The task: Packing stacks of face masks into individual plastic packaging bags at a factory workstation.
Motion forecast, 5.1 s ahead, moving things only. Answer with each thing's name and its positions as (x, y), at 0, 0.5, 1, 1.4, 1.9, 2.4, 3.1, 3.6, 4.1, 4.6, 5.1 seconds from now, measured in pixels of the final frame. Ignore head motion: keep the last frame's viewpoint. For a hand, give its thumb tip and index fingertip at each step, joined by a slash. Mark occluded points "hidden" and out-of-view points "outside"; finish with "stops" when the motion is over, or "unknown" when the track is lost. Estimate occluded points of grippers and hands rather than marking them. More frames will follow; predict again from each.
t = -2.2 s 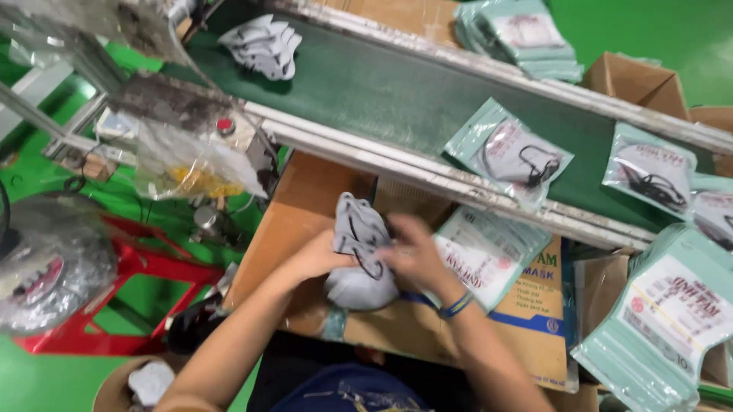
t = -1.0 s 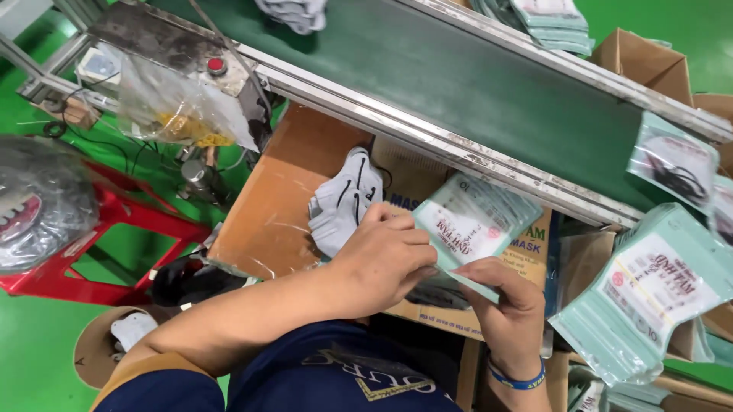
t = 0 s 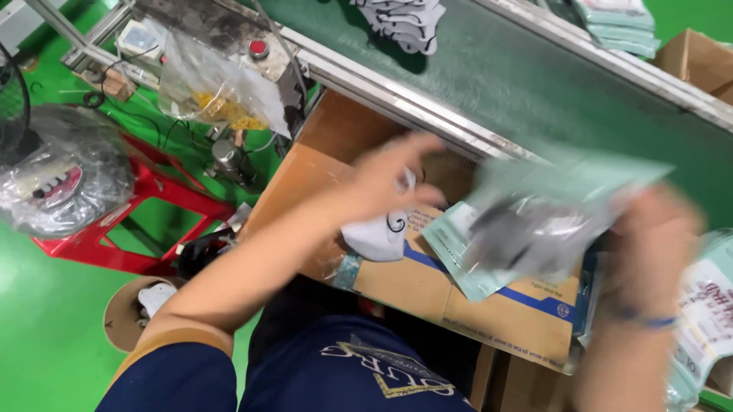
stack of grey face masks: (380, 229) (402, 209) (379, 217) (374, 247) (380, 258) (425, 264) (432, 302) (452, 264) (472, 280) hidden hidden
mint plastic mask bag: (550, 217) (605, 154) stops
mint plastic mask bag: (464, 252) (464, 252) (464, 252) (464, 252) (464, 252) (464, 252) (511, 228) (499, 275) (466, 279) (443, 320) (460, 323)
left hand: (433, 210)/(435, 155) (388, 240)/(387, 187) (360, 256)/(371, 184) (370, 265)/(375, 218) (373, 248)/(382, 228) (399, 286)/(407, 255) (428, 305)/(448, 272) (435, 267)/(447, 256) (436, 284)/(451, 283) (435, 299)/(436, 268) (431, 296)/(428, 286)
right hand: (618, 213)/(611, 224) (392, 244)/(418, 232) (378, 254)/(398, 202) (368, 269)/(399, 218) (386, 268)/(404, 229) (401, 287)/(409, 268) (478, 269)/(486, 252) (500, 264)/(491, 249) (418, 307)/(419, 277) (462, 306)/(462, 301) (498, 306)/(498, 299)

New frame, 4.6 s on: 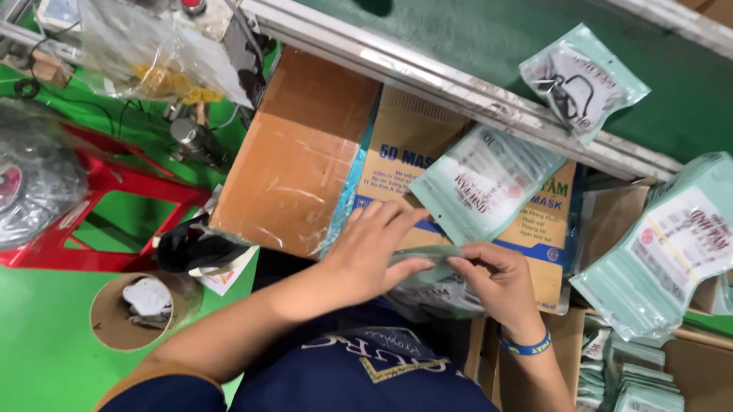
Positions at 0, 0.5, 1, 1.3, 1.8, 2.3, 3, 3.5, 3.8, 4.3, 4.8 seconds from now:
mint plastic mask bag: (435, 284) (453, 285) (441, 279) (449, 283) (585, 88) (604, 49) stops
stack of grey face masks: outside outside outside outside outside (492, 10) outside (442, 156) (352, 180) (374, 205) (402, 228)
left hand: (424, 265)/(421, 232) (419, 263)/(415, 253) (429, 262)/(427, 241) (432, 262)/(428, 253) (553, 67)/(540, 37) (445, 45)/(465, 18) (501, 44)/(490, 37) (409, 194)/(427, 107) (340, 213)/(345, 154) (357, 230)/(354, 174) (373, 279)/(385, 212)
right hand: (454, 266)/(454, 261) (490, 262)/(490, 255) (468, 261)/(471, 253) (472, 266)/(474, 258) (686, 224)/(708, 209) (551, 192)/(554, 180) (487, 105)/(512, 81) (424, 192)/(432, 172) (352, 222)/(364, 180) (373, 226)/(370, 203) (378, 258)/(382, 240)

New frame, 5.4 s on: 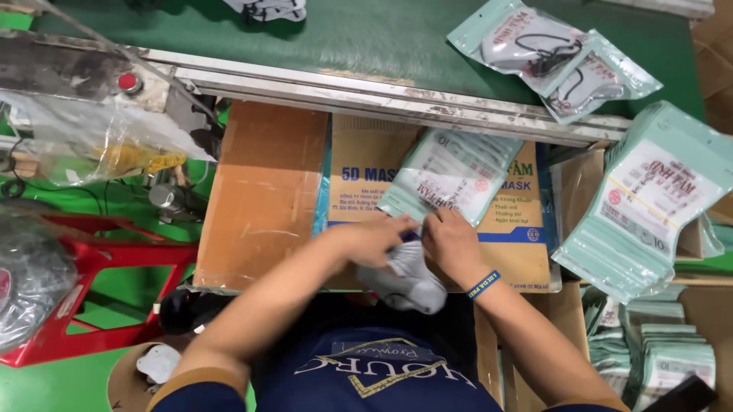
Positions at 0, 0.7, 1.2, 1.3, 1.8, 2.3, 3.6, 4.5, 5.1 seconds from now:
stack of grey face masks: (403, 278) (403, 256) (407, 202) (401, 233) hidden hidden hidden hidden hidden
mint plastic mask bag: (452, 177) (431, 210) (432, 200) (395, 233) (403, 294) (404, 302) (507, 80) stops
stack of grey face masks: (269, 9) (269, 9) (269, 9) (269, 9) (269, 9) (269, 9) outside (334, 217) (335, 241)
left hand: (382, 274)/(391, 254) (382, 247)/(396, 234) (378, 227)/(389, 218) (369, 256)/(385, 250) (381, 291)/(378, 258) (355, 291)/(358, 283) (279, 2)/outside (329, 250)/(323, 180) (329, 266)/(319, 209)
right hand: (428, 234)/(430, 224) (439, 208)/(428, 202) (376, 244)/(378, 208) (360, 290)/(345, 260) (406, 286)/(404, 279) (411, 285)/(405, 275) unknown

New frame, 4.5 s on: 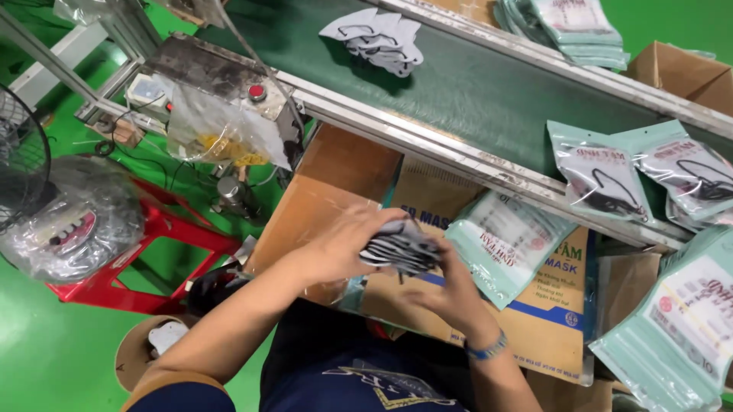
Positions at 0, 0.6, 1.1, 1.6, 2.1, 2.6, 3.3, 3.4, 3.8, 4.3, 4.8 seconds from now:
stack of grey face masks: (401, 246) (391, 268) (407, 268) (403, 265) (403, 252) (378, 261) (384, 280) (385, 258) (414, 262) (432, 322) (443, 320)
left hand: (387, 275)/(400, 211) (379, 289)/(383, 235) (404, 264)/(396, 254) (387, 281)/(395, 282) (384, 231)/(380, 223) (369, 279)/(375, 232) (369, 261)/(377, 239) (374, 265)/(379, 237) (394, 303)/(404, 245) (415, 319)/(447, 275) (437, 321)/(448, 303)
right hand: (399, 295)/(419, 237) (380, 295)/(385, 263) (425, 274)/(412, 262) (430, 264)/(412, 255) (427, 258)/(416, 240) (384, 279)/(385, 243) (402, 278)/(392, 251) (408, 276)/(392, 249) (407, 297)/(415, 269) (467, 285)/(468, 273) (492, 259)/(484, 252)

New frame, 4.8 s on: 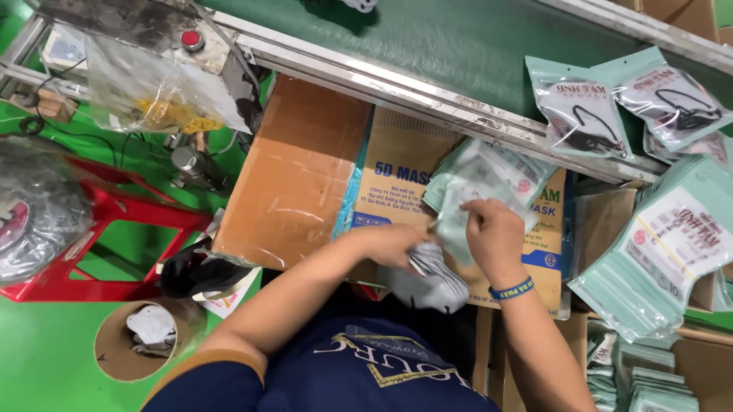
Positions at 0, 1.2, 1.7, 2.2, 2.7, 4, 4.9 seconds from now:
mint plastic mask bag: (481, 200) (418, 292) (430, 303) (523, 174) (598, 71) stops
stack of grey face masks: outside outside outside outside (432, 1) (494, 78) (365, 214)
left hand: (420, 280)/(430, 260) (420, 314)/(424, 307) (417, 283)/(414, 272) (497, 161)/(487, 162) (432, 46)/outside (478, 99)/(475, 51) (361, 261)/(358, 183)
right hand: (472, 212)/(464, 206) (409, 314)/(410, 276) (440, 281)/(437, 276) (615, 262)/(627, 239) (545, 235)/(539, 230) (444, 156)/(501, 109) (372, 237)/(389, 211)

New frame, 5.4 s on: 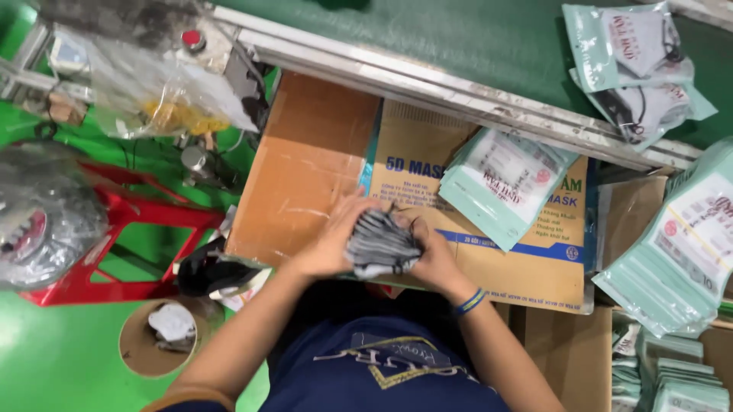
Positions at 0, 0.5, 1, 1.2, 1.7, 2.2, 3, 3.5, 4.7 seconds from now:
stack of grey face masks: (383, 243) (408, 216) (349, 277) (380, 261) (424, 288) (403, 237) hidden hidden hidden
mint plastic mask bag: (507, 185) (507, 185) (507, 185) (492, 190) (479, 179) (523, 222) (419, 285) (445, 290) (569, 183)
left hand: (375, 257)/(377, 204) (389, 240)/(387, 203) (348, 265)/(368, 245) (363, 260)/(388, 221) (409, 290)/(429, 266) (400, 233)/(411, 219) (408, 275)/(408, 243) (419, 276)/(411, 262) (528, 144)/(513, 142)
right hand: (392, 256)/(395, 227) (403, 247)/(404, 216) (470, 232)/(467, 222) (463, 236)/(458, 212) (454, 217)/(452, 197) (451, 230)/(448, 209) (436, 272)/(433, 264) (471, 273)/(468, 270) (662, 242)/(669, 233)

